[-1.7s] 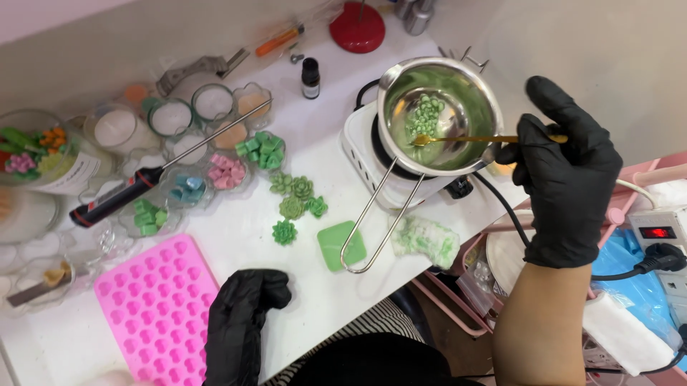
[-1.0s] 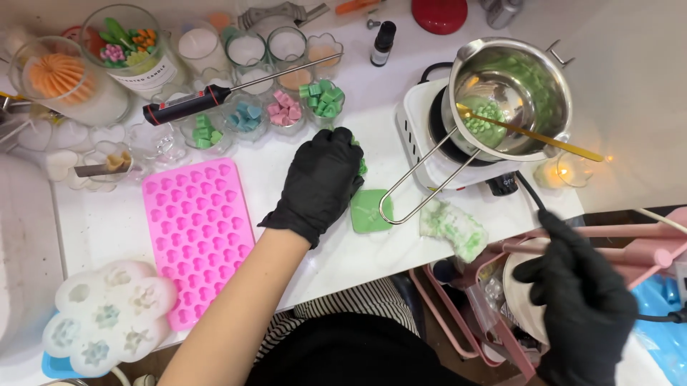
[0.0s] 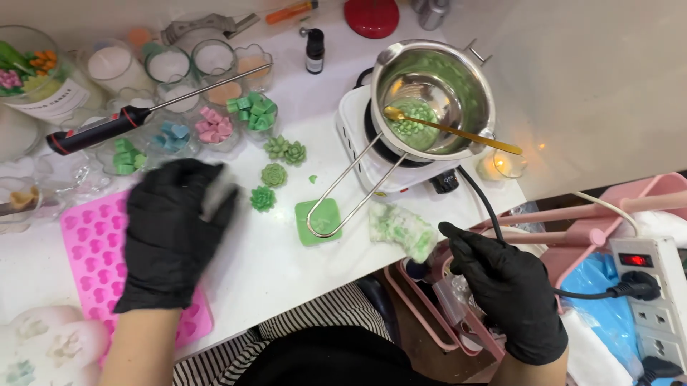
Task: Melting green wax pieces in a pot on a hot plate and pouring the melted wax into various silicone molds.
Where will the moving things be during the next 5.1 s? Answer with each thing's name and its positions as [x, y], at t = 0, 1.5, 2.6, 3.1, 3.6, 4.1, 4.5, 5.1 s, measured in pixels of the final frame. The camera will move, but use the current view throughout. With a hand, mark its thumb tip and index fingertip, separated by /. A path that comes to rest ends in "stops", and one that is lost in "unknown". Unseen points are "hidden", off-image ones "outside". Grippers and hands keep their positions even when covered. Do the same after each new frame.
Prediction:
left hand: [234, 196]/[219, 172] [299, 179]/[303, 174] [161, 191]/[168, 183] [140, 210]/[145, 191] outside outside outside outside
right hand: [459, 260]/[453, 228] [454, 257]/[441, 231] [446, 237]/[431, 214] [445, 230]/[427, 208] [276, 308]/[241, 280] outside outside/[4, 378] outside

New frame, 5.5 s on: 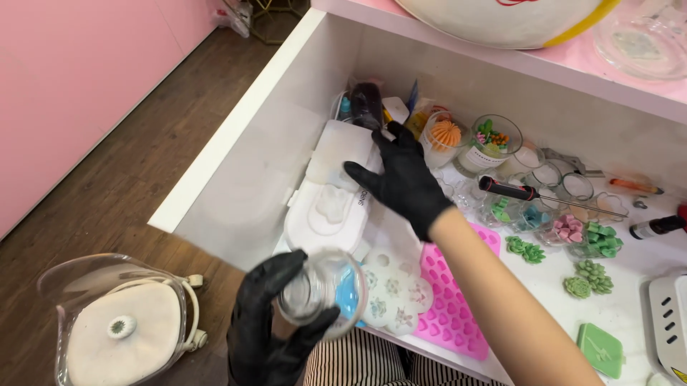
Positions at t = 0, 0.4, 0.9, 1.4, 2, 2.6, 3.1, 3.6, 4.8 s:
translucent rectangular silicone mold: [339, 153] [335, 146] [373, 115] [538, 306] [526, 343] [548, 335] stops
clear glass jar: [320, 292] [283, 304] [285, 235] [355, 151] [422, 157] hidden hidden hidden hidden
left hand: [334, 305]/[294, 253] [304, 326]/[257, 289] [308, 242]/[273, 206] [358, 147]/[353, 111] [441, 229]/[458, 208] [539, 382]/[545, 329] [552, 378]/[562, 328] [529, 362]/[556, 345] [509, 351]/[535, 340]
right hand: [353, 172]/[373, 130] [337, 164]/[362, 112] [403, 107]/[406, 87] [575, 297]/[578, 269] [572, 344]/[579, 321] outside outside outside outside

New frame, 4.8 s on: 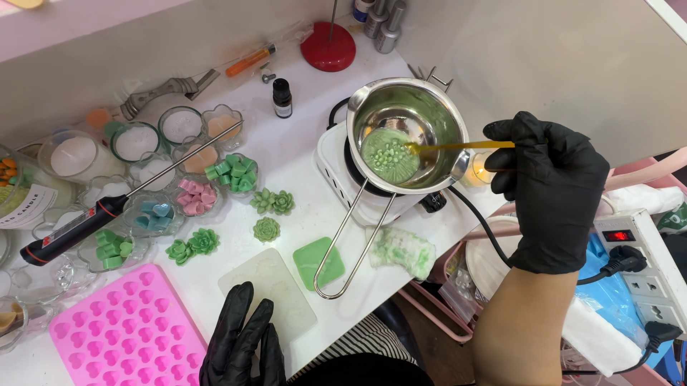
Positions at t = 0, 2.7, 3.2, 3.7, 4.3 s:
long gold spoon: [462, 146] [448, 131] [444, 135] [446, 151] [441, 146]
right hand: [523, 126]/[508, 126] [496, 87]/[477, 102] [521, 84]/[496, 100] [494, 147]/[495, 142] [482, 143]/[481, 134]

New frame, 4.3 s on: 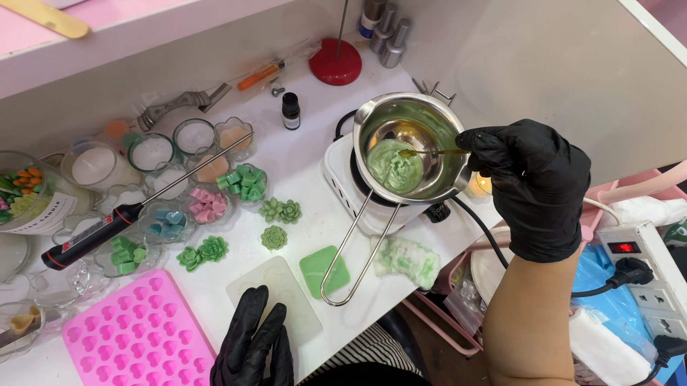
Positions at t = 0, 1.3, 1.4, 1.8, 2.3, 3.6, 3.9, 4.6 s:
long gold spoon: [438, 152] [423, 157] [418, 152] [428, 152] [419, 165] [470, 147] [456, 147] [436, 170]
right hand: [479, 150]/[478, 141] [458, 163]/[449, 150] [460, 163]/[454, 149] [471, 167]/[458, 144] [487, 167]/[469, 146] [526, 129]/[527, 123] [513, 133]/[511, 133] [495, 154]/[492, 158]

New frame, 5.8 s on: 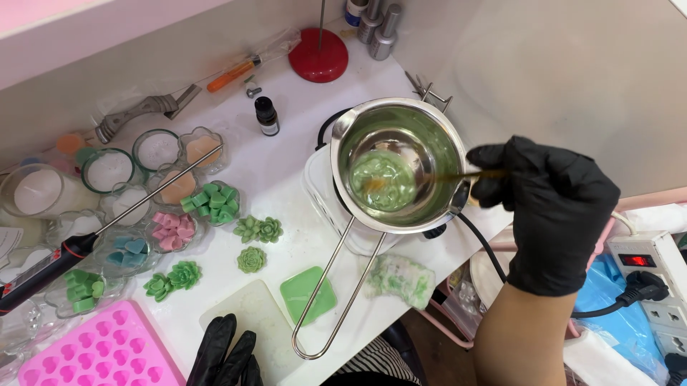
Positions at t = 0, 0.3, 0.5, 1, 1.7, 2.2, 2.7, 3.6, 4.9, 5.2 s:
steel melting pot with wire handle: [398, 164] [398, 164] [398, 164] [398, 164] [409, 162] [399, 161] [353, 189] [170, 345] [174, 332] [183, 324]
long gold spoon: [438, 178] [437, 183] [440, 179] [431, 171] [500, 189] [471, 188] [435, 210] [291, 294] [345, 281] [346, 293]
right hand: [518, 143]/[506, 149] [505, 148]/[493, 146] [523, 162]/[506, 149] [486, 205]/[493, 166] [576, 179]/[530, 179] [520, 182]/[496, 177] [488, 212]/[465, 200] [324, 291]/[306, 283] [390, 274]/[369, 271] [388, 294]/[373, 285]

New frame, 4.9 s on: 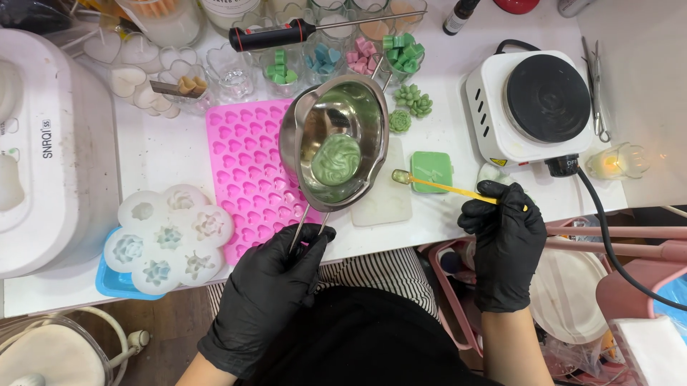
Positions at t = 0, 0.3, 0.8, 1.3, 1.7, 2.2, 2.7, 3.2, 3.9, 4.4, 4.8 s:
steel melting pot with wire handle: [336, 142] [344, 139] [348, 145] [359, 143] [346, 137] [345, 128] [358, 130] [346, 127] [342, 125] [364, 133] [349, 131]
long gold spoon: [457, 191] [463, 195] [445, 173] [426, 175] [450, 187] [451, 183] [419, 164] [438, 178] [452, 181] [421, 167] [427, 172]
left hand: [319, 256]/[330, 229] [327, 252]/[336, 226] [329, 262]/[344, 229] [339, 253]/[343, 232] [330, 251]/[338, 228] [335, 233]/[336, 223] [341, 237]/[341, 223] [334, 233]/[332, 221] [333, 233]/[333, 217] [345, 238]/[346, 225] [334, 236]/[333, 222]
right hand: [515, 193]/[486, 190] [515, 201]/[494, 196] [507, 179]/[477, 174] [481, 173]/[454, 172] [508, 188]/[480, 184] [507, 185]/[481, 182] [466, 165]/[443, 161] [498, 182]/[474, 177] [511, 185]/[486, 181] [466, 165]/[443, 163] [489, 175]/[466, 172]

